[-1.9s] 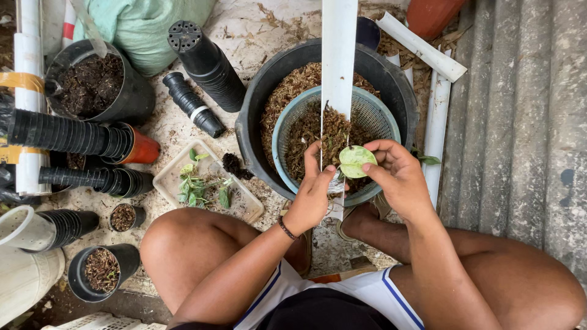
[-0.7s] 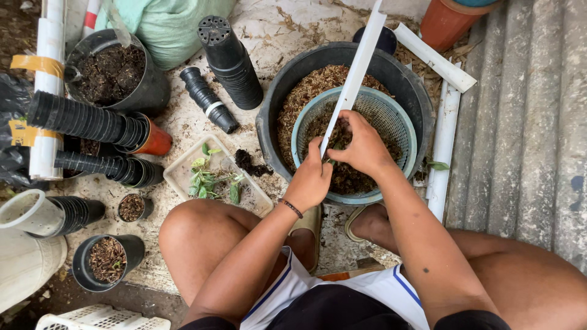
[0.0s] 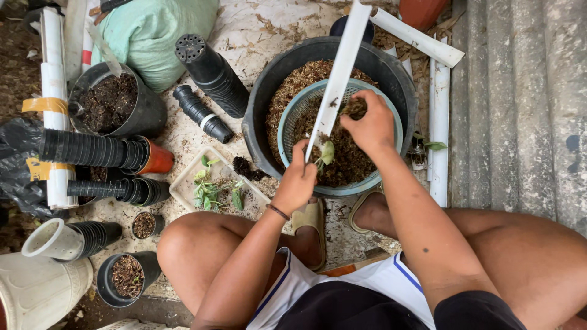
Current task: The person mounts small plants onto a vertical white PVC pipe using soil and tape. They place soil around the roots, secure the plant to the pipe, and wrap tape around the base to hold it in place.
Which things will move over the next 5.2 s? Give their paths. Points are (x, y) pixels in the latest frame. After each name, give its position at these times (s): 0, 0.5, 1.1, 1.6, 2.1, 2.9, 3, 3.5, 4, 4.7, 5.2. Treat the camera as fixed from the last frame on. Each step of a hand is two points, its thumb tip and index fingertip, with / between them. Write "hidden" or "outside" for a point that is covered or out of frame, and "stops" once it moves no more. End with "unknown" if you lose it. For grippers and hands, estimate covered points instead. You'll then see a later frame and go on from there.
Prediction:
white PVC half-pipe with taped plant: (338, 84) (336, 93) (345, 91) (338, 92) (346, 94) (340, 90) (340, 89) (298, 92) (275, 91) (379, 140) (429, 143)
left hand: (312, 165)/(307, 142) (309, 153)/(310, 137) (315, 152)/(315, 145) (307, 149)/(313, 141) (309, 149)/(319, 140) (319, 168)/(318, 138) (319, 168)/(318, 138) (285, 142)/(302, 129) (279, 139)/(290, 121) (317, 119)/(300, 103) (313, 141)/(307, 126)
right hand: (344, 117)/(356, 98) (315, 156)/(320, 133) (323, 144)/(327, 137) (336, 139)/(330, 133) (324, 153)/(320, 156) (329, 138)/(322, 137) (328, 143)/(323, 141) (350, 102)/(359, 104) (312, 161)/(306, 154) (425, 173)/(427, 173) (481, 150)/(487, 152)

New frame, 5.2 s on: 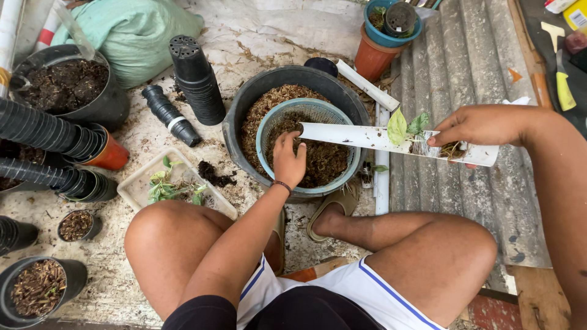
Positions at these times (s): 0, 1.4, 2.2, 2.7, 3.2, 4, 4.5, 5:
white PVC half-pipe with taped plant: (396, 142) outside outside hidden hidden hidden hidden hidden
left hand: (302, 145)/(297, 134) (311, 129)/(304, 129) (315, 165)/(315, 156) (315, 165)/(316, 155) (326, 182)/(328, 171) (378, 224)/(372, 224) (378, 239)/(365, 242) (321, 235)/(303, 241)
right hand: (431, 143)/(433, 149) outside outside unknown

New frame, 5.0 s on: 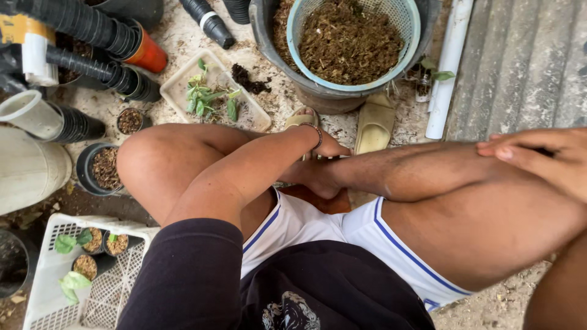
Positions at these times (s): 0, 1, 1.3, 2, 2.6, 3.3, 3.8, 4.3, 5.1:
two-leaf plant cutting with roots: hidden hidden hidden hidden (190, 102) (198, 95) (189, 91) (185, 88) (193, 107)
left hand: (354, 153)/(334, 159) (267, 164)/(267, 161) (248, 180)/(246, 175) (242, 163)/(245, 164) (232, 107)/(225, 98) (192, 100)/(191, 92) (182, 90)/(180, 88) (179, 98)/(179, 95) (182, 112)/(158, 92)
right hand: (502, 151)/(486, 151) (305, 175)/(303, 171) (302, 191)/(297, 188) (316, 167)/(310, 164) (352, 76)/(356, 76) stops

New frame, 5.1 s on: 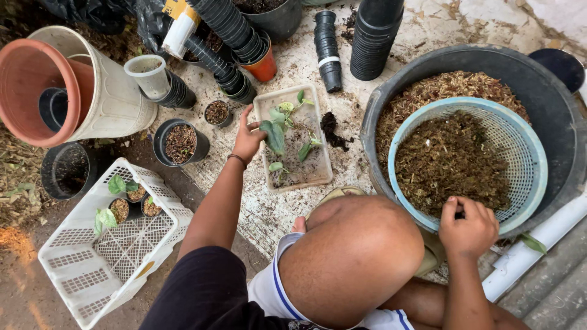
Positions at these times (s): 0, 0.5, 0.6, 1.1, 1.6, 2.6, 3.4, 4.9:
two-leaf plant cutting with roots: (276, 136) (269, 125) (270, 125) (296, 129) (286, 143) (283, 134) (258, 115) (576, 204)
left hand: (264, 135)/(254, 107) (251, 127)/(257, 103) (253, 125)/(262, 99) (272, 112)/(291, 76) (275, 131)/(281, 119) (269, 126)/(278, 104) (256, 110)/(261, 78) (534, 218)/(541, 205)
right hand: (455, 201)/(455, 203) (451, 199)/(452, 203) (452, 198)/(453, 201) (393, 182)/(389, 170) (372, 187)/(358, 181) (371, 183)/(355, 180) (370, 178)/(355, 175) (530, 227)/(539, 220)

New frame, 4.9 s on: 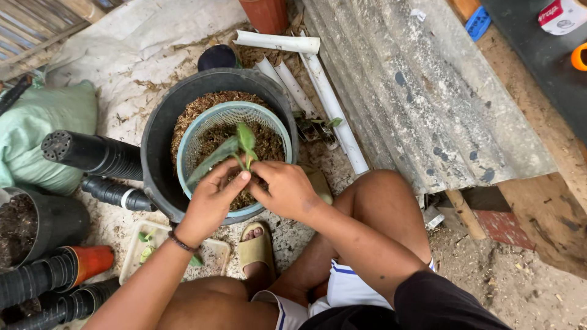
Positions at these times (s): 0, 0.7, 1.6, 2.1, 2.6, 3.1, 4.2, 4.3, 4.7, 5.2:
long white PVC half-pipe: (332, 110) (338, 113) (344, 111) (344, 108) (350, 116) (349, 77) (204, 165) (203, 167) (176, 191) (204, 174)
two-leaf plant cutting with roots: (237, 154) (202, 155) (197, 136) (200, 137) (183, 142) (166, 155) (118, 182) (117, 179) (124, 175) (175, 169)
left hand: (244, 176)/(250, 160) (206, 155)/(210, 152) (205, 141)/(209, 135) (206, 141)/(211, 132) (191, 149)/(197, 138) (174, 156)/(180, 142) (120, 184)/(131, 169) (121, 184)/(132, 170) (128, 181)/(139, 167) (180, 169)/(185, 170)
right hand: (246, 184)/(250, 172) (364, 147)/(365, 144) (372, 149)/(375, 145) (376, 139)/(379, 137) (385, 139)/(386, 135) (412, 81)/(420, 77) (219, 87)/(216, 91) (219, 98)/(214, 100) (232, 145)/(232, 131) (226, 203)/(239, 196)

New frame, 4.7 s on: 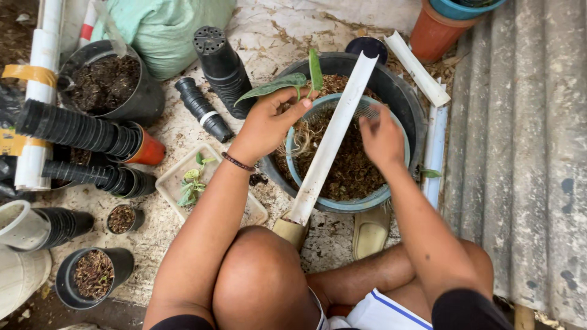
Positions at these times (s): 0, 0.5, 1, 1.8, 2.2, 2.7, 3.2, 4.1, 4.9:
long white PVC half-pipe: (334, 138) (339, 133) (342, 125) stops
two-leaf plant cutting with roots: (301, 96) (313, 113) (304, 117) (305, 132) (309, 132) (313, 136) (309, 128) (309, 135) (309, 135)
left hand: (308, 104)/(314, 97) (322, 117)/(317, 119) (315, 126)/(314, 125) (307, 144)/(312, 135) (324, 153)/(308, 140) (325, 159)/(311, 147) (324, 143)/(308, 133) (257, 130)/(251, 143) (236, 164)/(237, 159)
right hand: (363, 122)/(369, 111) (324, 167)/(333, 168) (349, 178)/(355, 149) (358, 167)/(354, 145) (363, 155)/(365, 142) (363, 153)/(362, 145) (352, 167)/(355, 149) (353, 163)/(356, 153) (349, 163)/(353, 152)

